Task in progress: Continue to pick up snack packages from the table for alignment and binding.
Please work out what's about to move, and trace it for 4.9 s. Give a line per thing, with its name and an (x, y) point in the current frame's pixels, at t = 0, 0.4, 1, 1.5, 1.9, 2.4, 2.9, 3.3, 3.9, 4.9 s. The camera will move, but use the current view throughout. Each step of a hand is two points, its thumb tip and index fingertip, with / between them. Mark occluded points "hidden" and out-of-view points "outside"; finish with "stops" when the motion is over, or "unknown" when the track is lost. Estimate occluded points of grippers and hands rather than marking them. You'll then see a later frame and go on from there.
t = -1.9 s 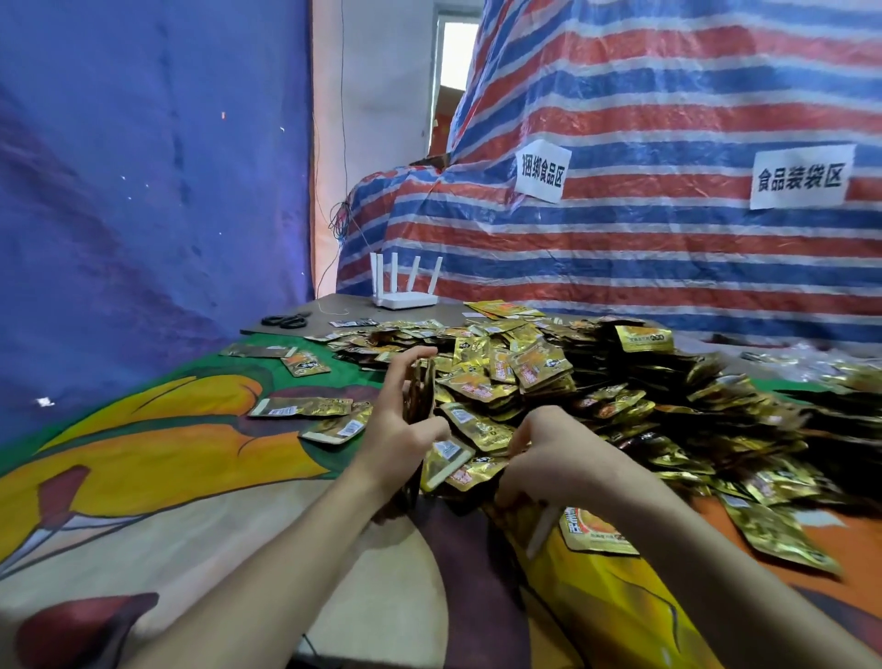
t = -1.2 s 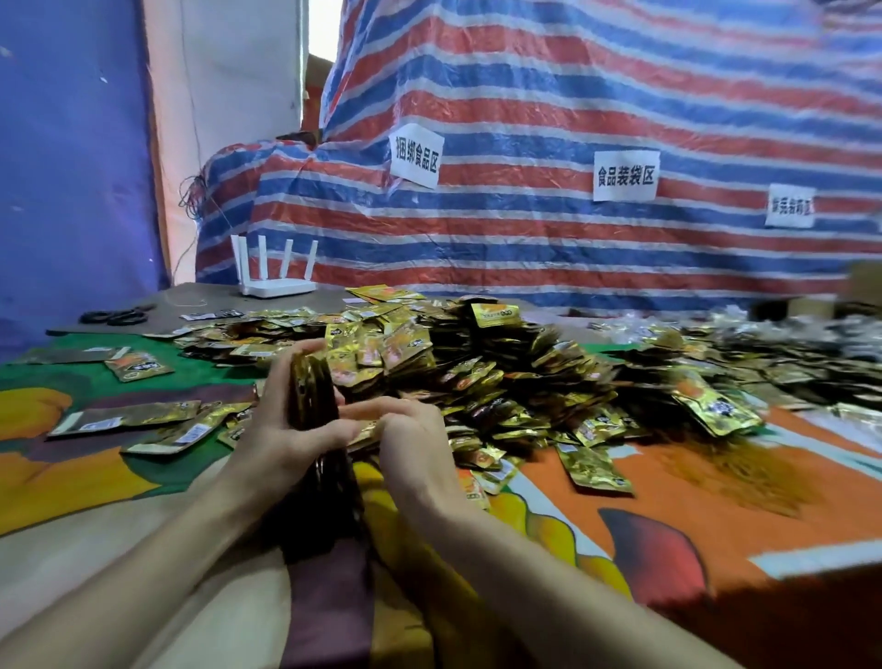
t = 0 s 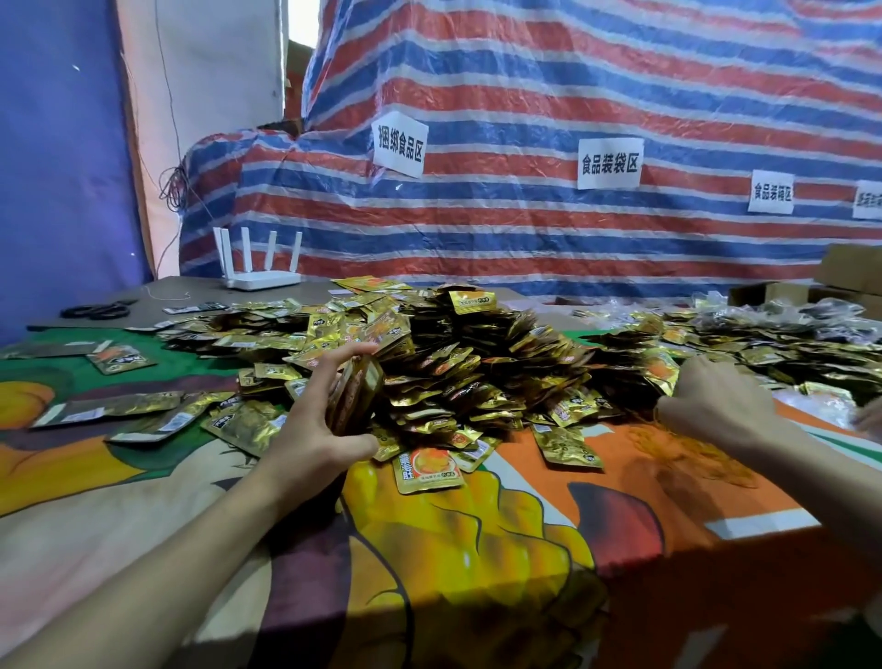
bundle of gold snack packets: (350, 407) (308, 412) (301, 407) (298, 408) (307, 412) (295, 415) (273, 404) (293, 412) (258, 397) (311, 388)
thin yellow rubber band: (657, 412) (472, 354) (337, 382) (333, 402) (328, 387) (340, 381) (340, 371) (366, 369) (313, 386) hidden
left hand: (374, 446)/(387, 351) (340, 415)/(339, 344) (321, 414)/(326, 382) (321, 414)/(313, 385) (322, 421)/(324, 398) (306, 408)/(360, 362) (285, 388)/(321, 361) (303, 402)/(344, 373) (261, 368)/(232, 360) (318, 358)/(338, 372)
right hand: (680, 408)/(694, 410) (475, 354)/(473, 349) (343, 377)/(343, 374) (339, 404)/(334, 402) (330, 390)/(326, 403) (343, 381)/(343, 386) (384, 363)/(382, 373) (356, 366)/(343, 325) (288, 433)/(306, 360) (289, 430)/(314, 370)

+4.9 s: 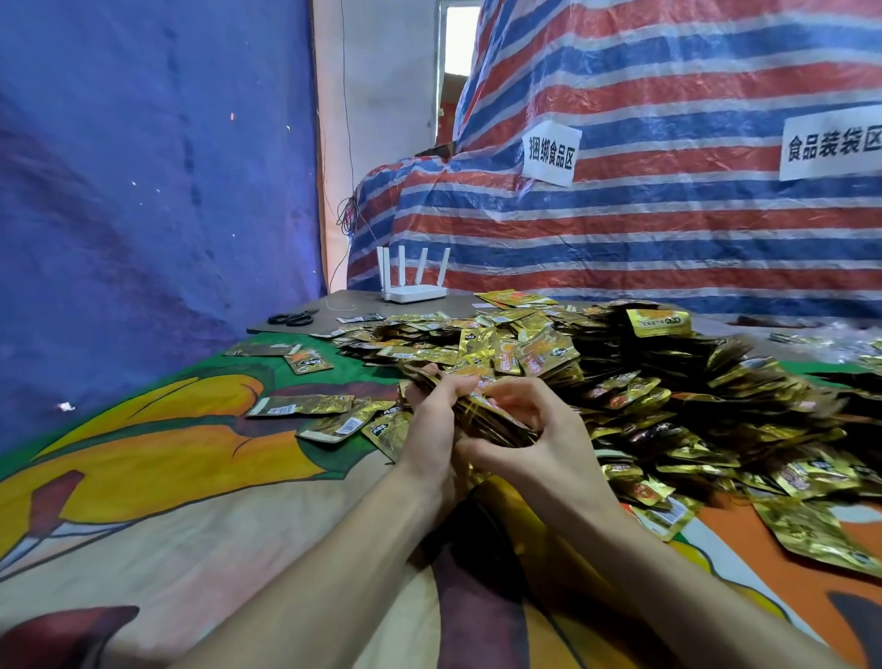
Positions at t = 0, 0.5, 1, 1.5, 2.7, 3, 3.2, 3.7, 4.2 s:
bundle of gold snack packets: (475, 411) (470, 403) (534, 343) (567, 327) (576, 343) stops
bundle of gold snack packets: hidden hidden hidden hidden hidden hidden (390, 334) (369, 315) (378, 306)
left hand: (483, 379)/(505, 396) (487, 381)/(502, 397) (492, 369)/(472, 347) (466, 395)/(471, 385) (430, 373)/(419, 338) (416, 363)/(418, 351) (406, 349)/(408, 341) (351, 329)/(349, 328) (359, 331)/(358, 337)
right hand: (455, 456)/(481, 392) (470, 435)/(498, 419) (522, 374)/(550, 341) (555, 337)/(576, 343) (434, 375)/(460, 363) (439, 365)/(447, 355) (441, 355)/(443, 346) (453, 311)/(436, 313) (473, 285)/(459, 259)

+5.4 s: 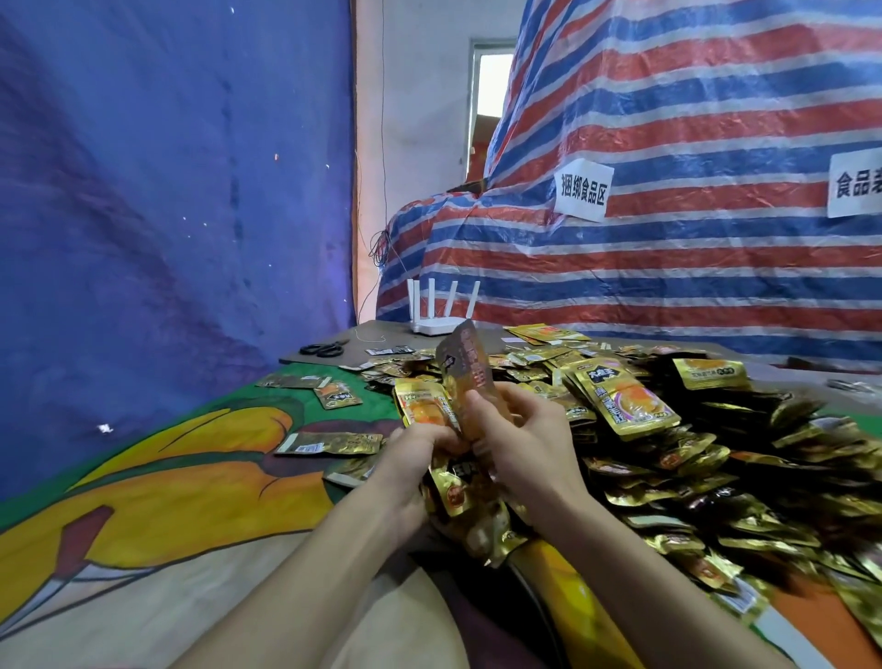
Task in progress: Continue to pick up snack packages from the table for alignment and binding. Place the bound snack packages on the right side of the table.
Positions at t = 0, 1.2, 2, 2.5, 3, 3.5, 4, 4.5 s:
bundle of gold snack packets: (452, 441) (448, 453) (426, 439) (411, 461) (568, 418) (655, 546) (657, 552) (614, 513)
left hand: (458, 451)/(467, 436) (487, 429)/(447, 393) (448, 387)/(433, 350) (427, 482)/(428, 397) (567, 451)/(595, 346) (699, 566)/(702, 447) (702, 567)/(702, 450) (643, 523)/(635, 421)
right hand: (467, 393)/(459, 395) (447, 483)/(448, 439) (429, 532)/(443, 462) (391, 538)/(414, 492) (601, 504)/(586, 491) outside outside outside

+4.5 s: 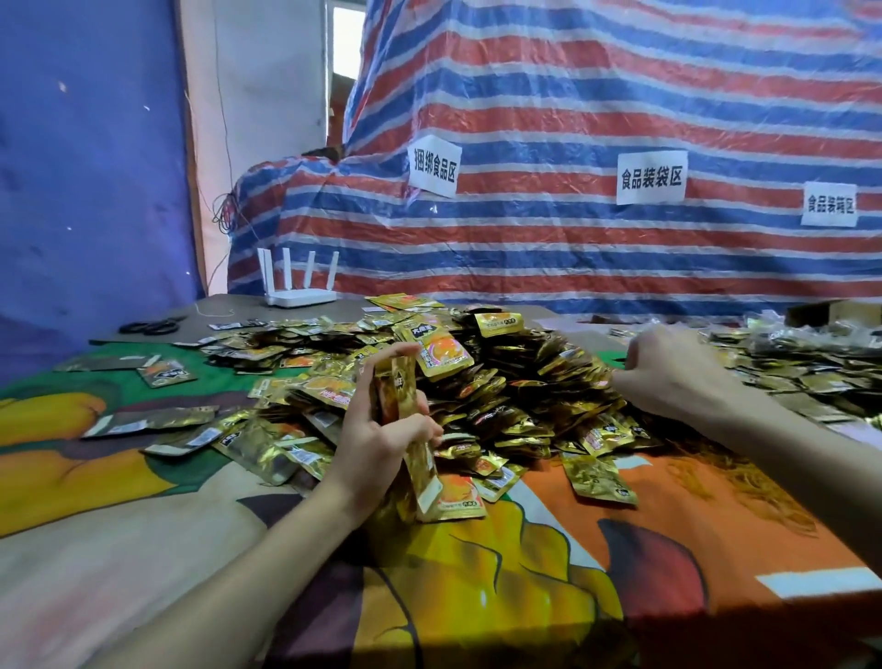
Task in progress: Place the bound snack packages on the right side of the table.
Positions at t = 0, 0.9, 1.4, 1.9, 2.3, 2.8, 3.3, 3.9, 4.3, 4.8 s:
bundle of gold snack packets: (405, 430) (361, 432) (365, 436) (351, 433) (332, 412) (336, 401) (361, 402) (361, 405) (410, 309) (427, 331)
thin yellow rubber band: (611, 383) (394, 410) (400, 412) (407, 400) (384, 396) (354, 402) hidden hidden hidden hidden
left hand: (424, 434)/(423, 360) (381, 434)/(391, 370) (384, 438)/(390, 403) (375, 429)/(396, 409) (348, 397)/(347, 387) (347, 358)/(334, 356) (350, 355)/(371, 360) (371, 355)/(373, 366) (325, 352)/(340, 357) (358, 387)/(361, 379)
right hand: (625, 373)/(640, 387) (401, 411)/(411, 419) (399, 424)/(415, 424) (434, 375)/(403, 361) (371, 427)/(373, 363) (331, 450)/(353, 368) (334, 442)/(356, 390) (332, 462)/(355, 374) (386, 341)/(416, 297) (409, 323)/(439, 325)

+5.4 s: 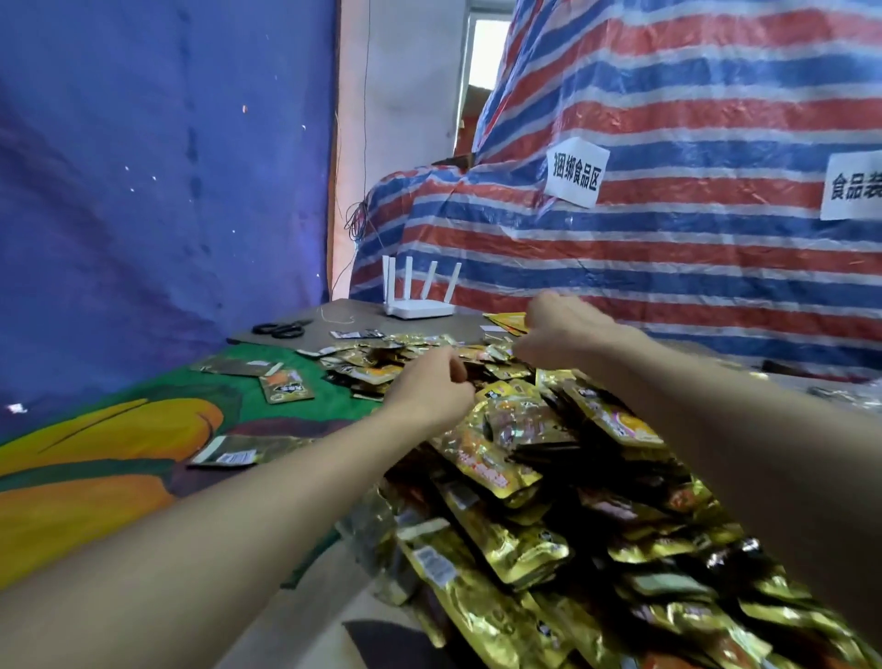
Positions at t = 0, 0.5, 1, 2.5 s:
bundle of gold snack packets: hidden (490, 392) (480, 387) (531, 491)
left hand: (465, 386)/(465, 378) (479, 408)/(457, 406) (468, 413)/(428, 388) (500, 461)/(502, 470)
right hand: (529, 346)/(540, 341) (517, 383)/(522, 382) (498, 398)/(520, 381) (528, 443)/(556, 404)

